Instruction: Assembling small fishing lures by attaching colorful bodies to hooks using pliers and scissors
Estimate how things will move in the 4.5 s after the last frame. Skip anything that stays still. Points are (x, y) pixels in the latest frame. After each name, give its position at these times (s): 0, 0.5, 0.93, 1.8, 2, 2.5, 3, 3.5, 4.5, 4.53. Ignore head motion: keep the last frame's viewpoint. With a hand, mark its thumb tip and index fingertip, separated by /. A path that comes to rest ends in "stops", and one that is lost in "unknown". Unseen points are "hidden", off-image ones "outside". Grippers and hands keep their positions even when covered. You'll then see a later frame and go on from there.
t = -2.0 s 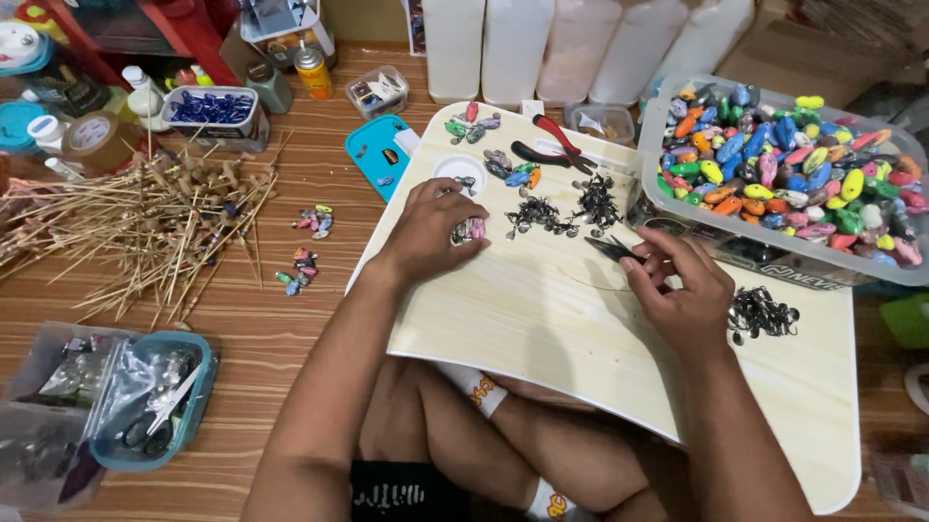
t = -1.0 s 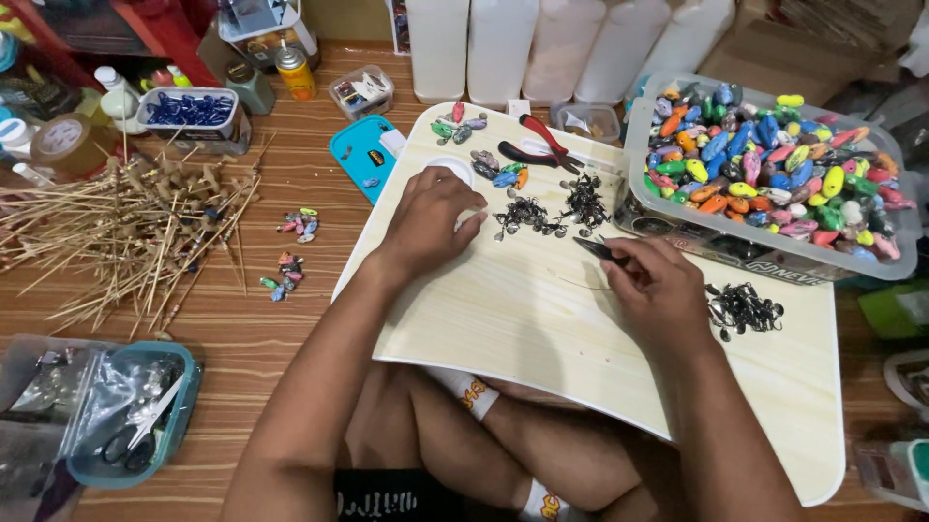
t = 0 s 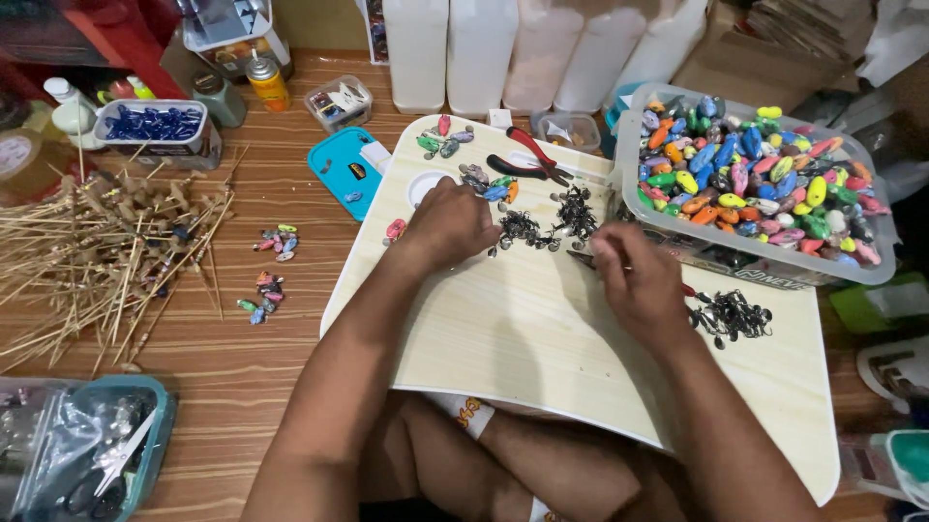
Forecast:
black hook with spinner: hidden (537, 206) (590, 220) (578, 205) (577, 203) (581, 212) (579, 214) (579, 216) (593, 228) (593, 228)
thin wire: (590, 259) (585, 235) (606, 225) (621, 233) (602, 226) (597, 227) (596, 229) (592, 230) (601, 236) (601, 236)
left hand: (493, 234)/(481, 232) (529, 209)/(528, 207) (597, 222)/(594, 218) (579, 214)/(578, 185) (575, 211)/(582, 182) (576, 213)/(586, 193) (572, 211)/(585, 193) (572, 217)/(582, 179) (584, 226)/(589, 235) (585, 228)/(589, 236)
right hand: (595, 244)/(592, 240) (584, 237)/(592, 230) (606, 228)/(609, 223) (683, 233)/(663, 220) (678, 250)/(654, 242) (672, 258)/(651, 250) (663, 262)/(643, 253) (652, 261)/(635, 255) (611, 238)/(613, 230) (610, 239)/(611, 231)

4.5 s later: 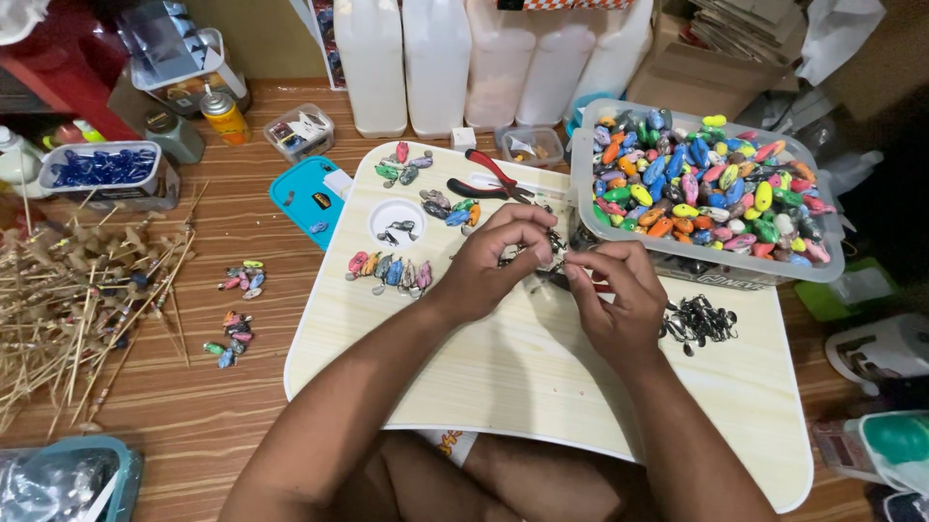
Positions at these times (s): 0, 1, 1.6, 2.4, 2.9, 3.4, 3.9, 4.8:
black-handled scissors: (573, 289) (573, 289) (573, 289) (573, 289) (573, 289) (625, 303) (625, 354) (567, 218)
pink-red lure body: (357, 262) (357, 262) (357, 262) (341, 248) (563, 208) (560, 247) (554, 236) hidden
black hook with spinner: (556, 249) (564, 262) (518, 285) (510, 295) stops
thin wire: (565, 257) (569, 265) (546, 278) (548, 315) stops
left hand: (545, 253)/(551, 260) (550, 274)/(553, 266) (357, 257)/(364, 246) (346, 260)/(346, 239) (565, 223)/(584, 194) (572, 260)/(575, 244) (558, 245)/(561, 224) (535, 207)/(555, 195)
right hand: (572, 261)/(572, 253) (573, 263)/(575, 250) (555, 295)/(548, 284) (603, 301)/(600, 296) (642, 331)/(649, 323) (635, 356)/(645, 354) (656, 365)/(648, 366) (584, 259)/(591, 253)

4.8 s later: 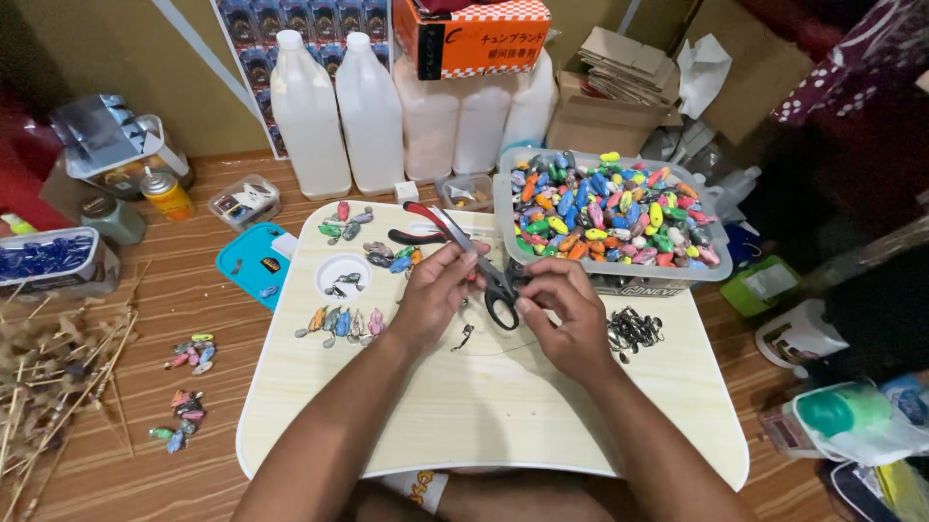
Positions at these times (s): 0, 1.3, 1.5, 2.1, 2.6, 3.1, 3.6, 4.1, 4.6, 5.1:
black-handled scissors: (483, 270) (643, 264) (590, 256) (507, 320) (505, 324) (507, 325) (504, 325) stops
pink-red lure body: hidden (495, 281) (493, 276) (460, 256) (452, 249) (448, 251) stops
left hand: (469, 258)/(487, 245) (490, 276)/(502, 261) (485, 271)/(497, 248) (444, 252)/(461, 231) (436, 248)/(453, 224) (435, 252)/(451, 229) (441, 255)/(457, 232) stops
right hand: (518, 299)/(523, 293) (648, 302)/(643, 328) (578, 292)/(566, 303) (520, 365)/(513, 378) (519, 364)/(515, 379) (513, 363)/(516, 376) (507, 362)/(517, 377) stops

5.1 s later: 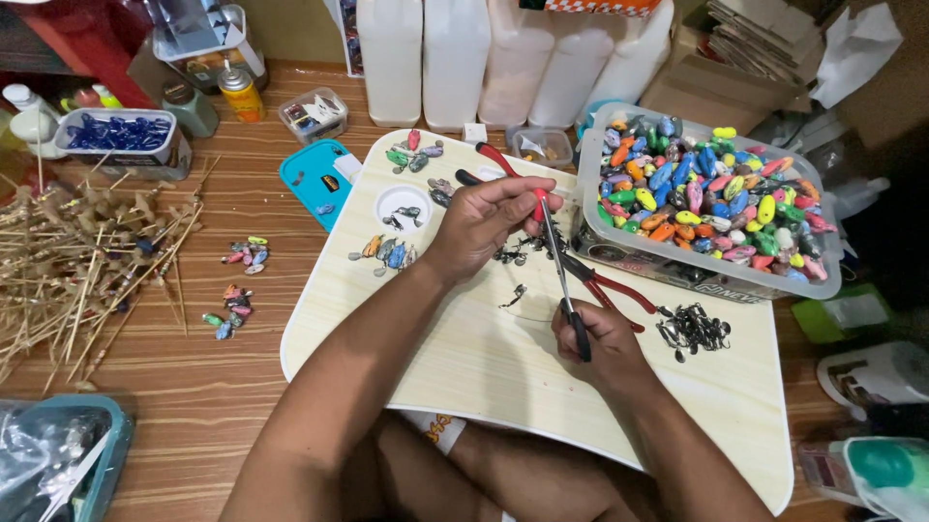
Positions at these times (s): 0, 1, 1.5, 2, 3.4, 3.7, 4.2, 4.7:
black-handled scissors: (565, 289) (570, 293) (570, 293) (609, 268) (592, 274) stops
pink-red lure body: (540, 202) (533, 191) (539, 193) (547, 207) (555, 220) (554, 223) (566, 236) (567, 239)
left hand: (528, 200)/(548, 179) (517, 187)/(541, 173) (525, 192)/(547, 175) (537, 202)/(552, 183) (548, 221)/(552, 201) (551, 226)/(554, 207) (560, 238)/(561, 216) (559, 242)/(559, 223)
right hand: (564, 330)/(571, 349) (583, 336)/(569, 347) (582, 335)/(567, 347) (595, 305)/(626, 320) (589, 315)/(628, 313) (588, 316)/(625, 314) (591, 317)/(629, 313) (591, 314)/(631, 308)

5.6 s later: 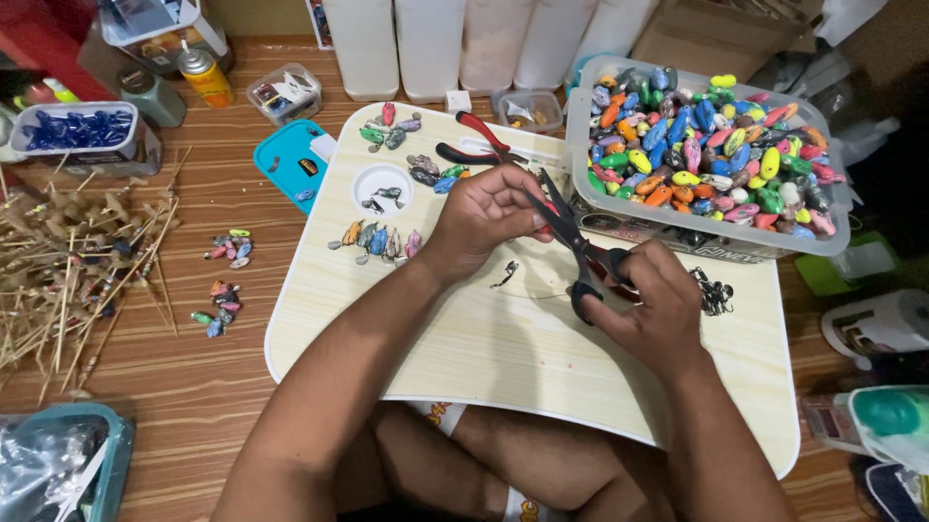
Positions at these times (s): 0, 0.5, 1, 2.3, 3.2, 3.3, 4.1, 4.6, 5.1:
black-handled scissors: (579, 246) (583, 246) (583, 246) (588, 244) (613, 231) stops
left hand: (541, 216)/(538, 194) (546, 217)/(545, 191) (548, 221)/(545, 197) (551, 211)/(549, 189) (564, 217)/(562, 194) (560, 215)/(559, 198) (561, 210)/(550, 163) (562, 213)/(553, 169) (565, 224)/(563, 186)
right hand: (579, 287)/(614, 283) (579, 287)/(620, 278) (581, 287)/(620, 285) (584, 293)/(621, 295) (605, 274)/(631, 281) stops

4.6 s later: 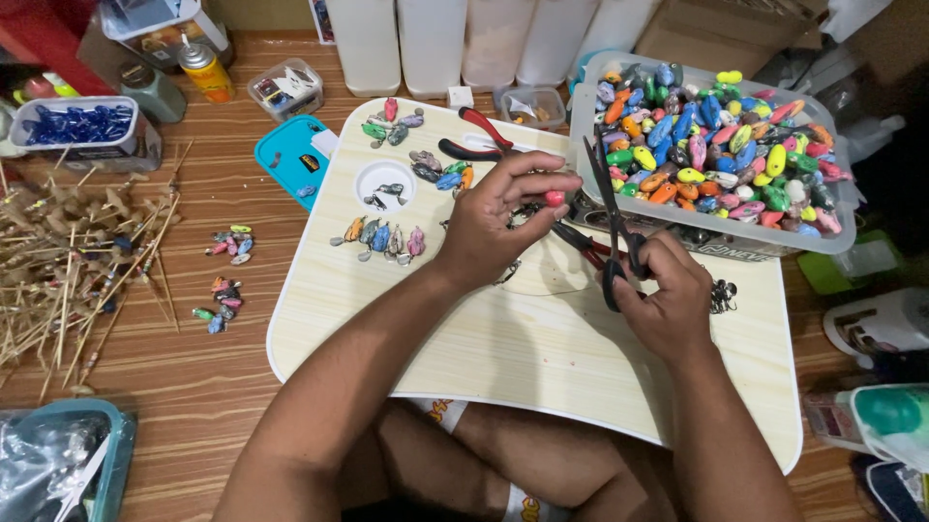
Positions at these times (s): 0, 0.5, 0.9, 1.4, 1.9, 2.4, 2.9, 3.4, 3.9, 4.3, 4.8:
black-handled scissors: (614, 225) (615, 226) (613, 225) (614, 229) (593, 243) (593, 242) (592, 245) (591, 247) (590, 249) stops
left hand: (566, 208)/(558, 163) (569, 219)/(568, 181) (566, 219)/(566, 173) (555, 200)/(572, 177) (553, 213)/(562, 185) (549, 205)/(551, 184) (550, 204)/(551, 188) (557, 216)/(559, 199) (549, 209)/(553, 192) (556, 216)/(559, 199) (556, 214)/(557, 200)
right hand: (607, 270)/(630, 277) (605, 270)/(630, 277) (606, 269)/(632, 278) (603, 275)/(630, 281) (591, 287)/(625, 281) (591, 288)/(628, 282) (591, 290)/(629, 285) (593, 288)/(635, 288) (596, 290)/(642, 293) stops

